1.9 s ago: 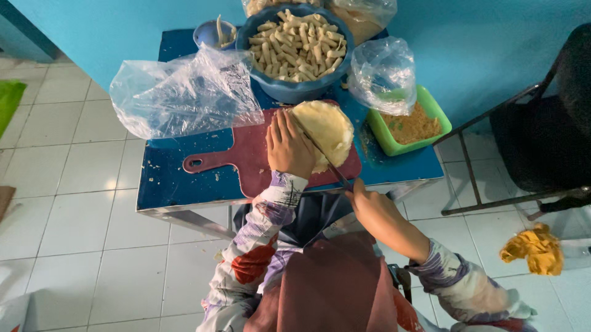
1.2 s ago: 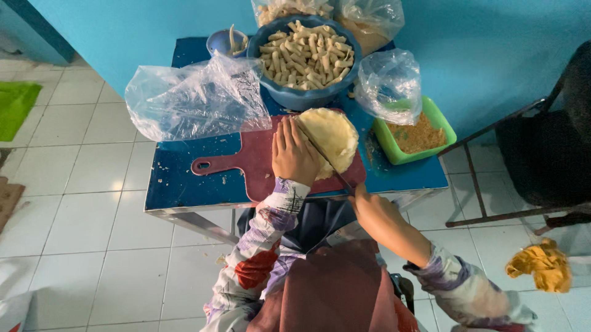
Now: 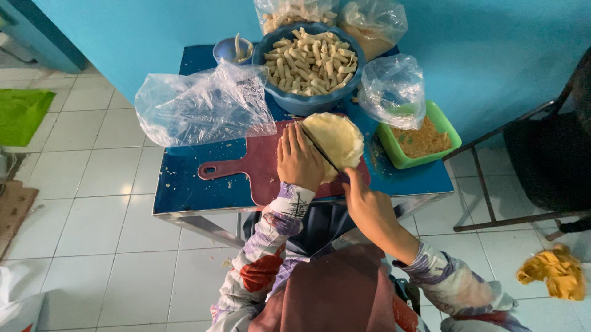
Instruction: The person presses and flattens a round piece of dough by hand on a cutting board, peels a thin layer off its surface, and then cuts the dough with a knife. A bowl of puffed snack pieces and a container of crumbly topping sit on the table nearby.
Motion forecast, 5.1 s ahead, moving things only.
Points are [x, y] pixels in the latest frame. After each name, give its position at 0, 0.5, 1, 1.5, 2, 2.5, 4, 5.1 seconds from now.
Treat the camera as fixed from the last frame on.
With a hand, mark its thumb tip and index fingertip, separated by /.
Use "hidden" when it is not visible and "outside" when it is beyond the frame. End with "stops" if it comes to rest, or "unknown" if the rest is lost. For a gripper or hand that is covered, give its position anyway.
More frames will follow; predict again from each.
knife with purple handle: [332, 165] [332, 165] [341, 177] [339, 178] [349, 192] [362, 188] [329, 167] [327, 169]
right hand: [347, 188]/[347, 170] [349, 190]/[353, 188] [360, 203]/[366, 198] [357, 206]/[364, 201] [378, 230]/[392, 228] [405, 231]/[408, 214] [359, 206]/[342, 178] [352, 201]/[338, 175]

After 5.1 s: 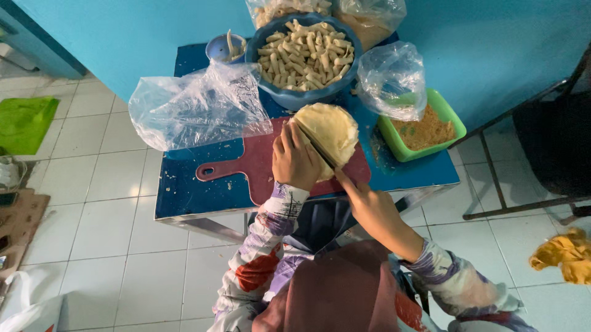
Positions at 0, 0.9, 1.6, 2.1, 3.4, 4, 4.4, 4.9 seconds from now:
knife with purple handle: [330, 163] [330, 166] [333, 159] [319, 153] [322, 156] [377, 204] [350, 154] [321, 152]
half-round stack of dough sheets: [319, 166] [315, 165] [314, 163] [313, 162] [311, 162] [310, 159] [302, 158] [300, 157]
right hand: [357, 195]/[341, 169] [363, 201]/[350, 178] [364, 200]/[352, 170] [342, 185]/[327, 160] [351, 187]/[334, 161] [423, 239]/[401, 206] [386, 193]/[377, 161] [349, 187]/[335, 161]

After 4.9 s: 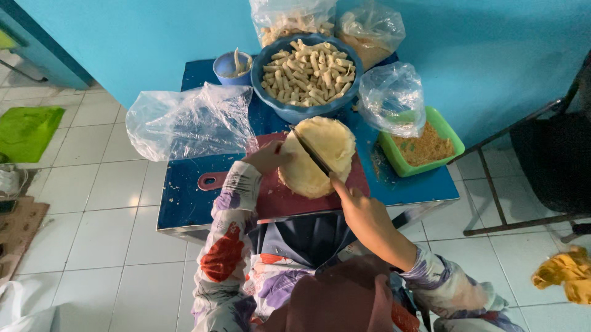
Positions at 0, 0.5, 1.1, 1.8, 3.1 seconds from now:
knife with purple handle: [322, 166] [321, 165] [332, 172] [325, 162] [293, 177]
half-round stack of dough sheets: [301, 171] [302, 173] [278, 172] [283, 174] [286, 170]
left hand: [307, 151]/[300, 137] [305, 153]/[302, 138] [284, 148]/[274, 131] [298, 189]/[260, 155] [271, 180]/[267, 160]
right hand: [350, 201]/[336, 175] [348, 195]/[332, 170] [354, 197]/[343, 175] [358, 197]/[348, 171] [338, 221]/[313, 187]

